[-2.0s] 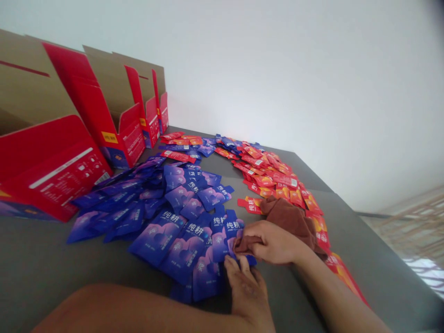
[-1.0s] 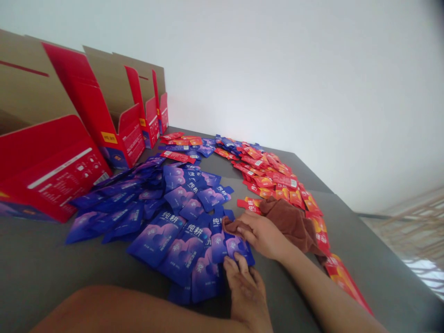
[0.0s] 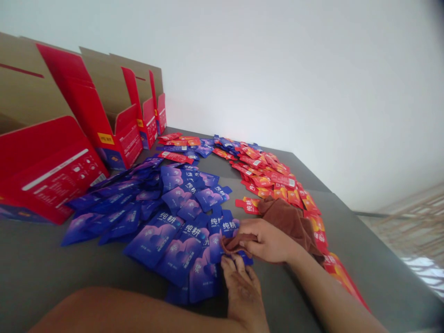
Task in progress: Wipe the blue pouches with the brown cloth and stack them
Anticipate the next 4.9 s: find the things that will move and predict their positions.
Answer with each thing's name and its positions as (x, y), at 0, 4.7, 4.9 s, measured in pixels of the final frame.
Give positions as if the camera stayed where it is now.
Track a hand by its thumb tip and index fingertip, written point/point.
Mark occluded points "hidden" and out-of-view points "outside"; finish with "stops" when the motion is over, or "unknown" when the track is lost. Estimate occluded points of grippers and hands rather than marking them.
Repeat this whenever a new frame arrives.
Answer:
brown cloth: (286, 223) (292, 231) (290, 233)
right hand: (244, 242)/(230, 247) (223, 242)/(218, 225) (227, 234)/(222, 220)

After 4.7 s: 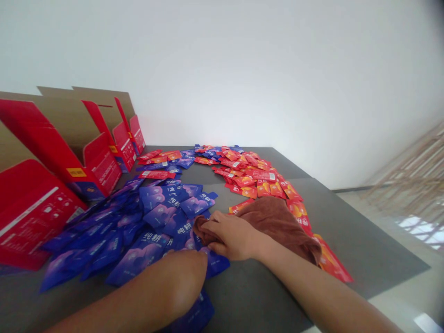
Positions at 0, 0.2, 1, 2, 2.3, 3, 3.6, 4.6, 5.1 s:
brown cloth: (272, 224) (272, 226) (268, 224) stops
blue pouch: hidden (196, 243) (206, 252) (212, 250) (211, 249) (206, 252) stops
right hand: (211, 250)/(204, 233) (215, 240)/(208, 228) (218, 235)/(205, 235) (215, 229)/(207, 234) (213, 254)/(209, 259) (215, 256)/(208, 264) (216, 260)/(207, 267) (215, 242)/(205, 247) (216, 241)/(203, 245)

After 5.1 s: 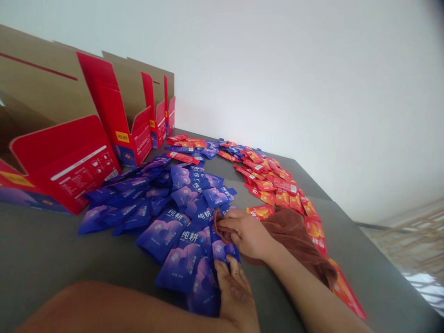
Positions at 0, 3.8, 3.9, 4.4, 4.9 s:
brown cloth: (289, 236) (289, 222) stops
left hand: (237, 285)/(239, 267) (246, 293)/(249, 245) (251, 307)/(252, 250) (233, 286)/(244, 267) (236, 285)/(247, 269)
right hand: (233, 235)/(219, 235) (238, 233)/(234, 219) (242, 229)/(235, 217) (244, 235)/(238, 234) (243, 239)/(237, 240)

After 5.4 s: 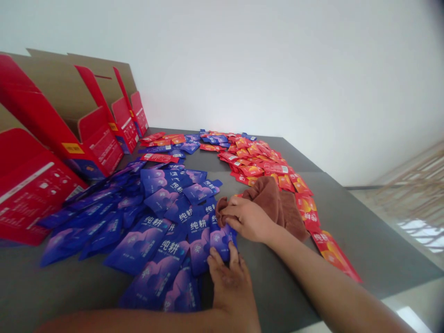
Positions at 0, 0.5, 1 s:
right hand: (226, 225)/(222, 228) (223, 230)/(218, 233) (225, 239)/(220, 241)

